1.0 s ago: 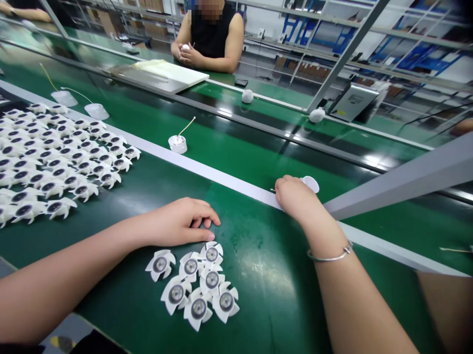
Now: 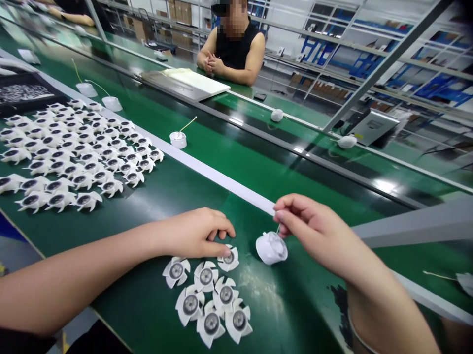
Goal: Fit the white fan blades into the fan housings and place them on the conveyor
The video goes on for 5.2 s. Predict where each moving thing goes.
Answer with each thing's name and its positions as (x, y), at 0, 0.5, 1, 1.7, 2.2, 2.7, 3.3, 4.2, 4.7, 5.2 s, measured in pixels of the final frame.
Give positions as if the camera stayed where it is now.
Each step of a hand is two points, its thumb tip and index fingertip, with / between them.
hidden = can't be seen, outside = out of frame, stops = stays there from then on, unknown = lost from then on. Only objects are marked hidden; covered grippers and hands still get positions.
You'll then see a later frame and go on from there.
white fan housing with wire: (271, 248) (258, 243) (226, 250) (227, 244) (292, 206) (172, 138) stops
white fan housing with wire: (466, 283) (466, 283) (466, 283) (466, 283) (466, 283) (466, 283) (466, 283) (259, 226) (247, 239) (233, 226)
white fan blade: (228, 258) (230, 248) hidden hidden hidden hidden hidden hidden hidden hidden
white fan blade: (205, 276) (205, 276) (205, 276) (205, 276) (205, 276) (213, 262) (216, 254) (219, 246) (224, 236) (212, 237)
left hand: (231, 255)/(235, 240) (231, 263)/(235, 231) (233, 232)/(232, 220) (230, 238)/(230, 222) (226, 250)/(230, 228) (209, 279)/(234, 242) (215, 269)/(235, 241) (219, 261)/(233, 238) (228, 246)/(234, 224) (224, 214)/(226, 212)
right hand: (277, 210)/(276, 214) (266, 257)/(263, 239) (241, 263)/(230, 250) (238, 252)/(242, 247) (288, 205)/(289, 199) (311, 207)/(306, 209) (322, 221)/(309, 219) (299, 196)/(298, 195) (263, 253)/(258, 240) (239, 236)/(237, 232)

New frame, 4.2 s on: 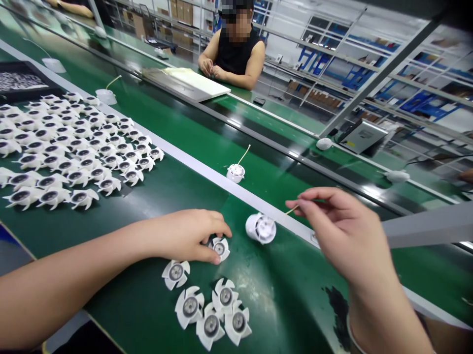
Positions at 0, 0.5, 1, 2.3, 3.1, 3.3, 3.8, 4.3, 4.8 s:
white fan housing with wire: (261, 228) (248, 241) (235, 228) (213, 242) (282, 197) stops
white fan blade: (220, 248) (225, 237) (213, 238) hidden hidden hidden hidden hidden hidden
white fan blade: (176, 272) (176, 272) (176, 272) (176, 272) (197, 256) (205, 252) stops
left hand: (220, 262)/(234, 239) (229, 247)/(235, 226) (226, 216)/(227, 213) (213, 237)/(215, 219) (202, 255)/(218, 218) (209, 248)/(219, 217) (210, 245)/(218, 216) stops
right hand: (301, 200)/(299, 198) (262, 255)/(258, 242) (240, 238)/(238, 234) (215, 252)/(210, 244) (279, 208)/(292, 183) (301, 205)/(314, 192) (309, 228)/(301, 229) (303, 228)/(298, 225) (309, 221)/(299, 211)

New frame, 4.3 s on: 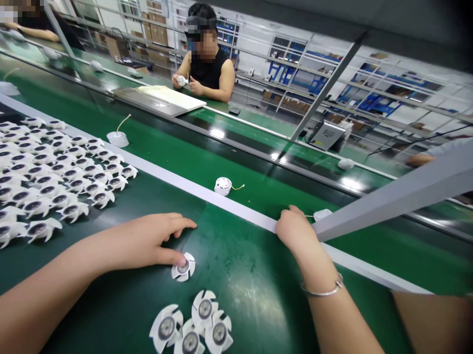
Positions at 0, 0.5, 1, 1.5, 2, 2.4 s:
white fan housing with wire: (322, 215) (322, 215) (237, 209) (234, 234) (194, 258) (199, 254)
white fan blade: (183, 266) (186, 266) (186, 266) (197, 259) hidden hidden
left hand: (186, 258)/(196, 227) (189, 259)/(197, 229) (189, 260)/(197, 229) (200, 252)/(199, 229) (195, 250)/(200, 232) (197, 254)/(196, 239)
right hand: (282, 227)/(278, 224) (286, 219)/(278, 210) (269, 196)/(268, 190) (234, 243)/(231, 229) (199, 275)/(190, 271) (204, 269)/(200, 265)

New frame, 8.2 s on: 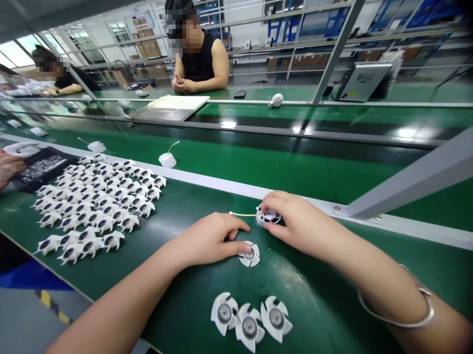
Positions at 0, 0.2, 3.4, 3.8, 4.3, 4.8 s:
white fan housing with wire: (268, 215) (265, 232) (147, 144) stops
white fan housing with wire: hidden hidden hidden (442, 211) (442, 211) (358, 185)
bunch of white fan blades: hidden hidden (184, 259) (215, 255) (234, 258) (233, 253)
left hand: (252, 250)/(252, 235) (243, 227)/(249, 228) (186, 302)/(178, 239) (210, 304)/(217, 230) (208, 305)/(246, 237) (256, 221)/(273, 212)
right hand: (270, 222)/(264, 216) (267, 244)/(269, 236) unknown

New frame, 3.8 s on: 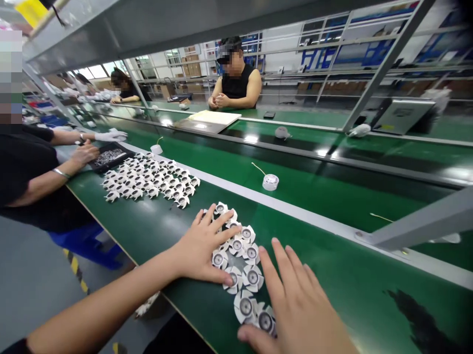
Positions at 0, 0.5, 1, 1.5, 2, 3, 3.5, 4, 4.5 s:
white fan housing with wire: (447, 238) (447, 238) (379, 211) (349, 199) (326, 200) (259, 200) (260, 204) (262, 207) (309, 196)
bunch of white fan blades: (236, 251) (253, 257) (252, 252) stops
left hand: (231, 287)/(241, 229) (230, 287)/(268, 239) (279, 226)/(294, 222) (279, 193)/(292, 197) (264, 213)/(284, 205) (263, 198)/(271, 194) (253, 208)/(275, 198) (261, 206)/(273, 198) outside
right hand: (246, 330)/(257, 250) (257, 285)/(265, 224) (344, 198)/(339, 196) (344, 211)/(342, 194) (322, 202)/(326, 191) (264, 212)/(260, 210) (265, 217)/(261, 215) (262, 218)/(260, 215) (307, 204)/(307, 197)

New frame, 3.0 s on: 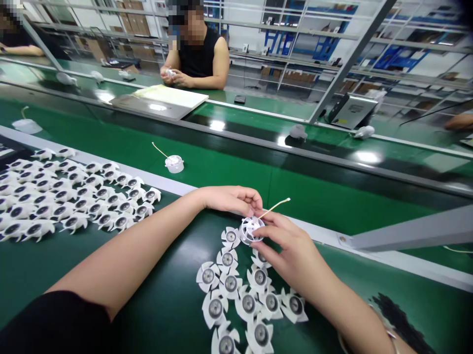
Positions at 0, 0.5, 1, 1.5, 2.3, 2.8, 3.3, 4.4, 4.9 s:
white fan housing with wire: (252, 230) (252, 232) (252, 232) (299, 206) (266, 202) stops
bunch of white fan blades: (244, 292) (244, 292) (244, 292) (244, 292) (243, 281) (235, 282) (226, 283) hidden hidden
left hand: (253, 220)/(261, 211) (241, 235)/(266, 217) (251, 231)/(261, 212) outside outside unknown
right hand: (256, 241)/(252, 238) (256, 243)/(251, 240) (252, 243)/(249, 240) (297, 216)/(296, 205) (269, 257)/(252, 242) unknown

